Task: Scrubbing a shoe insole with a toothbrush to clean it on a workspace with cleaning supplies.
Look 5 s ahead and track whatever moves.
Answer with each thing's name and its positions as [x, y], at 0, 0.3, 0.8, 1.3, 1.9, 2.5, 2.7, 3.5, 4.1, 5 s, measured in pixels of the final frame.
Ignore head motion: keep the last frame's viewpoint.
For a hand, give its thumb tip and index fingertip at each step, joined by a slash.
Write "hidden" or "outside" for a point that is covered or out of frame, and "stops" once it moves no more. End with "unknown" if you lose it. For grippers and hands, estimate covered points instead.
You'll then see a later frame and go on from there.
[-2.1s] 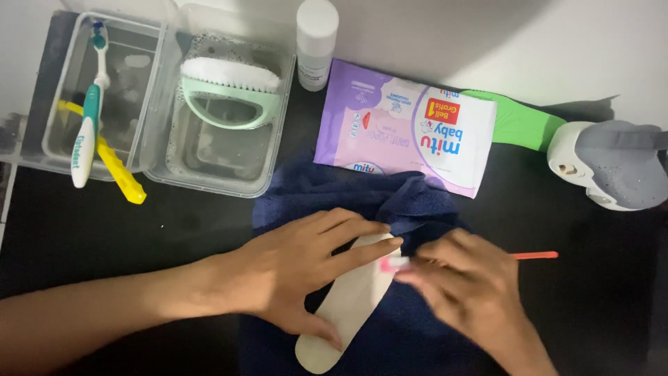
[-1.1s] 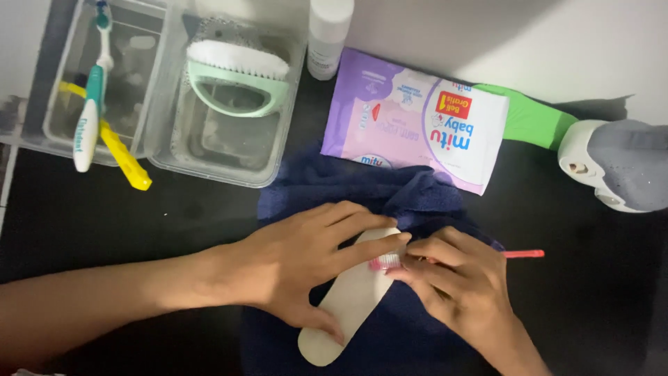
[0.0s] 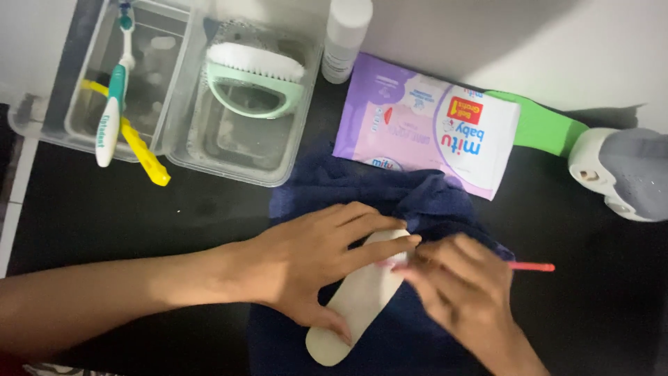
white insole with green underside: [360, 297] [358, 298] [357, 299] [359, 296] [366, 296] [365, 296] [366, 297] [364, 296] [363, 295] [335, 315]
pink toothbrush: [466, 264] [450, 266] [439, 277] [489, 257] [493, 259] [468, 269] [503, 268] [486, 265] [496, 247] [542, 255]
left hand: [352, 344]/[411, 242] [355, 347]/[411, 243] [352, 345]/[410, 242] [353, 345]/[410, 243] [358, 348]/[414, 242] [357, 346]/[413, 242] [360, 346]/[414, 240] [356, 348]/[413, 241] [354, 348]/[410, 242] [374, 295]/[405, 236]
right hand: [399, 280]/[389, 277] [389, 288]/[386, 289] [386, 293]/[370, 288] [410, 259]/[403, 257] [418, 265]/[416, 267] [400, 284]/[397, 277] [414, 270]/[426, 273] [407, 277]/[403, 273] [415, 251]/[422, 256] [498, 247]/[503, 242]

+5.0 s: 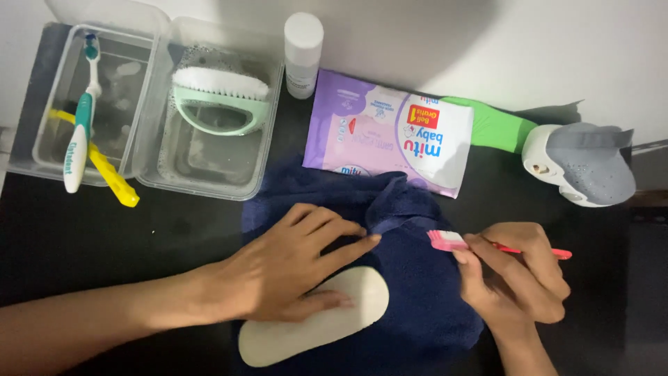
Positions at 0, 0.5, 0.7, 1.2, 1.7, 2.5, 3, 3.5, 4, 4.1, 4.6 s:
pink toothbrush: [500, 248] [440, 256] [403, 287] [409, 271] [421, 271] [431, 267] [435, 273] [469, 253] [445, 264] [418, 274] [448, 254]
left hand: [351, 298]/[377, 240] [326, 356]/[369, 258] [330, 356]/[370, 253] [335, 356]/[377, 251] [331, 355]/[379, 240] [333, 354]/[382, 243] [333, 353]/[382, 244] [343, 350]/[383, 247] stops
right hand: [460, 243]/[466, 239] [369, 285]/[384, 282] [349, 315]/[365, 318] [362, 282]/[369, 292] [340, 284]/[366, 284] [359, 294]/[385, 290] [363, 300]/[381, 293] [375, 271]/[400, 270] [371, 278]/[399, 282] [352, 306]/[380, 299] [373, 268]/[385, 271]

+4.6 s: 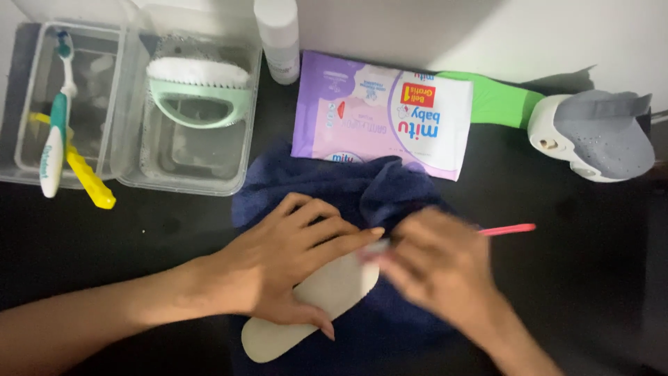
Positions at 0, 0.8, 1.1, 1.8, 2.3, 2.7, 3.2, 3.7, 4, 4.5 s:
white insole with green underside: [311, 305] [310, 307] [310, 308] [309, 305] [307, 310] [309, 305] [321, 282] [328, 274] [326, 274] [328, 252]
pink toothbrush: [447, 240] [448, 248] [427, 261] [410, 281] [417, 275] [413, 273] [490, 264] [395, 282] [421, 268] [480, 243]
left hand: [338, 342]/[379, 232] [336, 345]/[376, 243] [335, 346]/[372, 250] [337, 343]/[370, 258] [346, 269]/[361, 263] [347, 266]/[362, 256] [328, 259]/[352, 247] [334, 257]/[364, 229] [326, 259]/[364, 226] [324, 323]/[356, 209]
right hand: [367, 259]/[382, 260] [363, 277]/[389, 273] [349, 299]/[384, 291] [334, 317]/[374, 315] [331, 312]/[379, 312] [328, 304]/[373, 310] [397, 277]/[434, 264] [316, 313]/[357, 311] [340, 285]/[359, 285] [405, 246]/[429, 247]

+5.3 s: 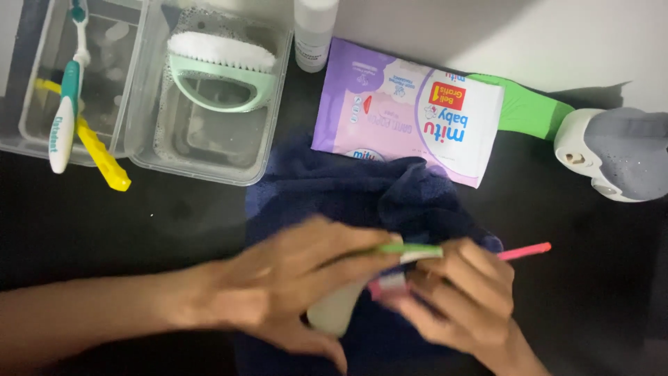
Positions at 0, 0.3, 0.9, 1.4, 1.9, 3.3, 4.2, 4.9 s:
pink toothbrush: [460, 267] [442, 266] [468, 260] [435, 282] [415, 296] [413, 298] [434, 280] [442, 289]
left hand: [348, 365]/[391, 248] outside/[389, 231] [328, 351]/[387, 235] [325, 351]/[388, 236] [328, 348]/[389, 235] [323, 348]/[388, 238] stops
right hand: [377, 293]/[404, 282] [362, 294]/[393, 287] [372, 289]/[418, 292] [347, 315]/[400, 325] [328, 338]/[368, 330] [325, 335]/[375, 335] [346, 315]/[390, 317] [348, 309]/[399, 319]

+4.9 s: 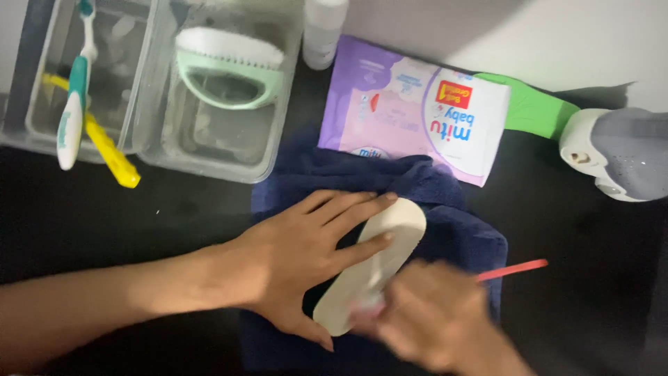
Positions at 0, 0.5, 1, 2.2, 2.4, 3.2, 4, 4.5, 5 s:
pink toothbrush: [449, 286] [436, 292] [432, 290] [462, 273] [488, 250] [420, 284] [430, 282] [420, 290] [413, 291]
right hand: [354, 305]/[405, 316] [349, 322]/[399, 328] [346, 323]/[399, 323] [369, 285]/[415, 298] [393, 257]/[419, 265] [332, 329]/[382, 323] [364, 294]/[387, 309] [349, 309]/[361, 310] [348, 311]/[372, 318]

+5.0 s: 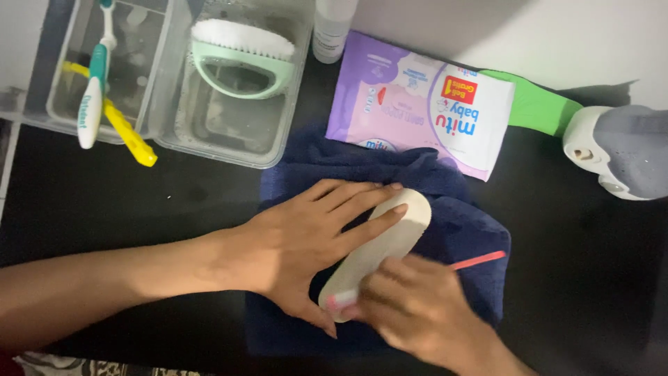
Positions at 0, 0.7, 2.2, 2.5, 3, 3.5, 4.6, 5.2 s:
pink toothbrush: [416, 278] [472, 241] [430, 270] [423, 276] [457, 242] [463, 236] [435, 271] [447, 257]
right hand: [353, 296]/[375, 304] [390, 257]/[405, 254] [366, 286]/[360, 278] [352, 293]/[376, 300] [380, 250]/[393, 255] [392, 234]/[398, 237] [371, 293]/[369, 288] [385, 282]/[375, 274]

